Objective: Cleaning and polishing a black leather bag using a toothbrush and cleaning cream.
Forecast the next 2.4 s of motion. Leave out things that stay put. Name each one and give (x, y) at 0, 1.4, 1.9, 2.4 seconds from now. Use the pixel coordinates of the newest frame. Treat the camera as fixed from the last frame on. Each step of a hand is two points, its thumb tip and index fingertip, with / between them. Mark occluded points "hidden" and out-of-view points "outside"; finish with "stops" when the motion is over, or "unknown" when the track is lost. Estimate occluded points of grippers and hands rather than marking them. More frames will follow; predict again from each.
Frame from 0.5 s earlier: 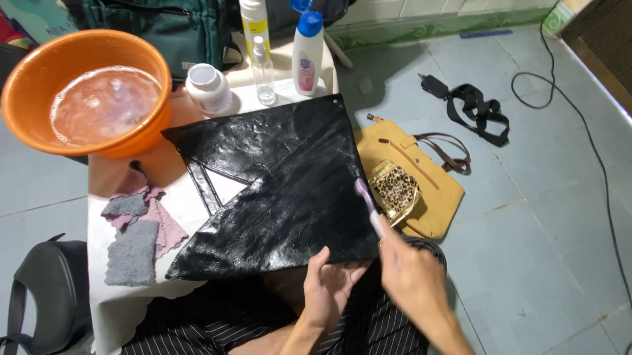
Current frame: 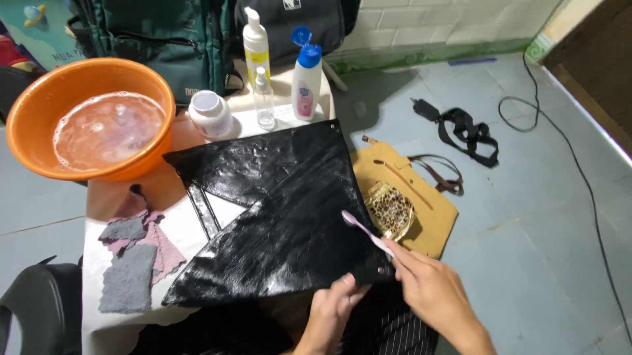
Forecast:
purple and white toothbrush: (371, 235) (343, 173) (316, 170) (312, 153)
left hand: (348, 279)/(370, 272) (370, 278)/(358, 267) (336, 278)/(344, 269) (301, 281)/(314, 276)
right hand: (410, 273)/(387, 242) (391, 178)/(356, 170) (338, 187)/(335, 177) (326, 171)/(326, 167)

